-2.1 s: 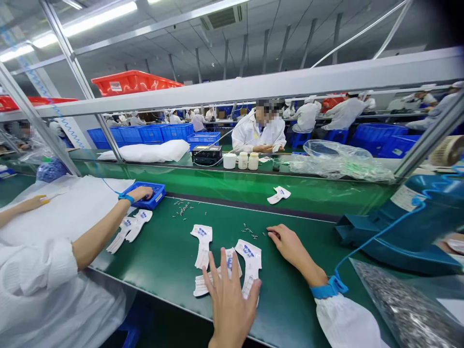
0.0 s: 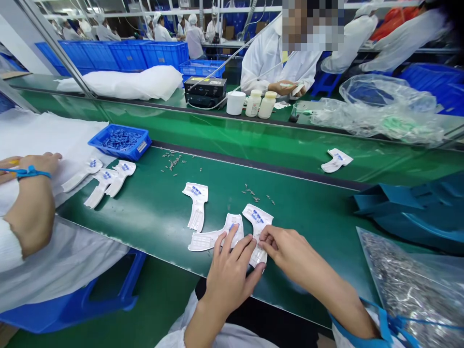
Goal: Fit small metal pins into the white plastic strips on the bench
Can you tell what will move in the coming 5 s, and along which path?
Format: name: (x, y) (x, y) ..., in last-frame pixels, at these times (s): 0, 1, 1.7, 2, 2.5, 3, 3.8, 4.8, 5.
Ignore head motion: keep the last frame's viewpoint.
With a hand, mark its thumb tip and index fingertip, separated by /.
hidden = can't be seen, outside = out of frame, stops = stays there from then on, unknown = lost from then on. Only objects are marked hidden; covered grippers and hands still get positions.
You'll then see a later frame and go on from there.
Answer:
white plastic strip with blue print: (259, 227) (263, 230) (264, 229) (264, 229) (265, 227) (263, 223) (299, 150) (340, 150) (340, 150)
white plastic strip with blue print: (221, 235) (221, 235) (221, 235) (221, 235) (221, 235) (221, 235) (228, 236) (245, 231) (245, 230)
left hand: (260, 262)/(259, 243) (264, 276)/(268, 254) (267, 272)/(266, 244) (267, 271)/(266, 244) (268, 270)/(266, 243) (267, 269)/(267, 243) (214, 252)/(220, 243) (249, 246)/(255, 247) (245, 244)/(250, 245)
right hand: (263, 241)/(263, 246) (283, 220)/(278, 222) (271, 244)/(270, 251) (270, 242)/(271, 247) (264, 242)/(265, 245) (263, 241)/(262, 242) (302, 158)/(299, 156) (254, 241)/(254, 252) (253, 237)/(250, 240)

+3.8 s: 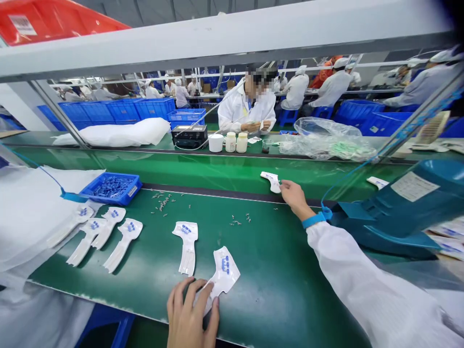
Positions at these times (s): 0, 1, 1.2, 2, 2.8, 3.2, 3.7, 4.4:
white plastic strip with blue print: (273, 181) (274, 196) stops
white plastic strip with blue print: (222, 276) (236, 267) (236, 267) (240, 269) (240, 268) (241, 272) (240, 271) (236, 268)
left hand: (209, 298)/(214, 286) (242, 284)/(247, 285) (238, 282)/(243, 283) (251, 304)/(244, 274) (252, 305)/(244, 274) (249, 303)/(243, 273) (249, 303)/(243, 274) (242, 287)/(245, 287)
right hand: (278, 186)/(275, 184) (245, 277)/(248, 290) (244, 273)/(242, 277) (248, 279)/(251, 289) (249, 280)/(250, 282) (254, 226)/(250, 223) (251, 230)/(252, 232) (247, 278)/(245, 281)

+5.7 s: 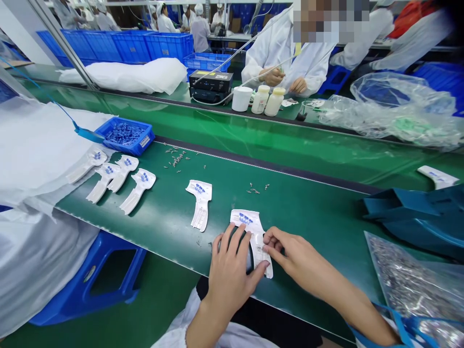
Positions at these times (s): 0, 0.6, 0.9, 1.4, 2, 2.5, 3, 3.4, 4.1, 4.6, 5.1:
white plastic strip with blue print: (254, 235) (258, 233) (281, 181) (463, 153) stops
white plastic strip with blue print: (201, 202) (201, 202) (201, 202) (216, 210) (247, 218) (246, 221) (245, 221) (245, 221) (253, 232) stops
left hand: (263, 260)/(252, 235) (258, 256)/(252, 230) (232, 242)/(232, 219) (216, 237)/(219, 220) (243, 245)/(252, 240) (239, 245)/(244, 238) (246, 255)/(243, 227) (247, 255)/(243, 227) (244, 258)/(246, 236) (244, 249)/(247, 240) (249, 242)/(254, 239)
right hand: (266, 245)/(267, 247) (256, 245)/(254, 246) (270, 191)/(267, 193) (268, 184)/(263, 184) (253, 242)/(255, 249) (248, 235)/(248, 244) (245, 228)/(247, 237) (249, 229)/(250, 234) (266, 186)/(264, 187) (257, 223)/(257, 227) (254, 238)/(253, 242)

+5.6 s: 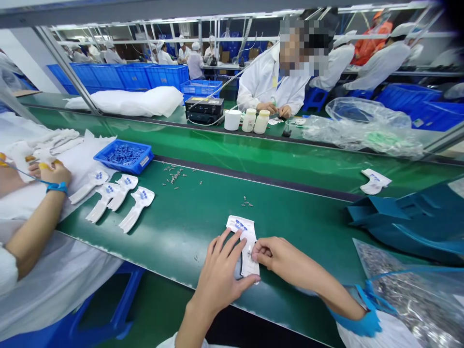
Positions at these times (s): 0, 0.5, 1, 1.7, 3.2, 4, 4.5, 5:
white plastic strip with blue print: (246, 241) (246, 239) (244, 235) (300, 169) stops
white plastic strip with blue print: (137, 207) (137, 207) (137, 207) (138, 203) (250, 234) stops
left hand: (256, 279)/(248, 241) (257, 278)/(248, 242) (252, 273)/(246, 237) (141, 214)/(133, 204) (246, 260)/(252, 256) (252, 268)/(250, 240) stops
right hand: (252, 254)/(255, 262) (254, 250)/(256, 251) (244, 249)/(247, 247) (263, 180)/(258, 178) (252, 252)/(252, 255) (252, 248)/(252, 252) (253, 247)/(254, 253) (254, 241)/(254, 240)

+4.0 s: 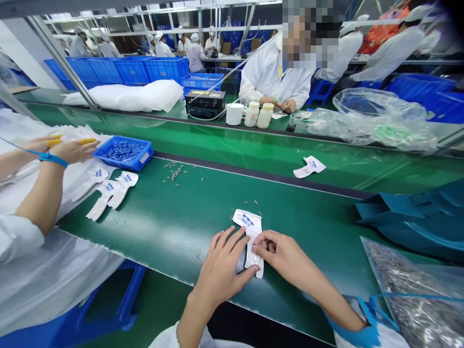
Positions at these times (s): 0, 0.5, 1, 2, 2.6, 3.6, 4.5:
white plastic strip with blue print: (253, 235) (252, 234) (252, 235) hidden (250, 234) (262, 194) (334, 164)
right hand: (256, 247)/(255, 251) (257, 246)/(258, 252) (257, 240)/(258, 239) (261, 246)/(261, 255) (262, 247)/(264, 255) (264, 198)/(265, 195) (256, 203)/(255, 206)

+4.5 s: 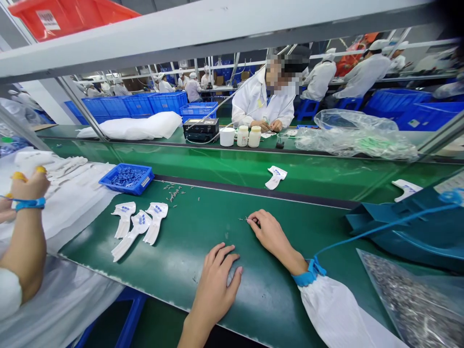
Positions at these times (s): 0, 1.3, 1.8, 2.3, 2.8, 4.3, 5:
white plastic strip with blue print: (155, 220) (155, 220) (155, 220) (155, 220) (178, 233) (251, 250) (252, 255)
left hand: (237, 270)/(242, 260) (239, 235)/(240, 248) (227, 229)/(229, 238) (201, 224)/(207, 220) (182, 257)/(182, 247) (265, 290)/(254, 261) (205, 219)/(207, 220)
right hand: (250, 221)/(250, 224) (244, 236)/(242, 234) (253, 230)/(248, 231) (251, 232)/(248, 234) (250, 231)/(248, 235) (257, 262)/(258, 255) (246, 219)/(242, 221)

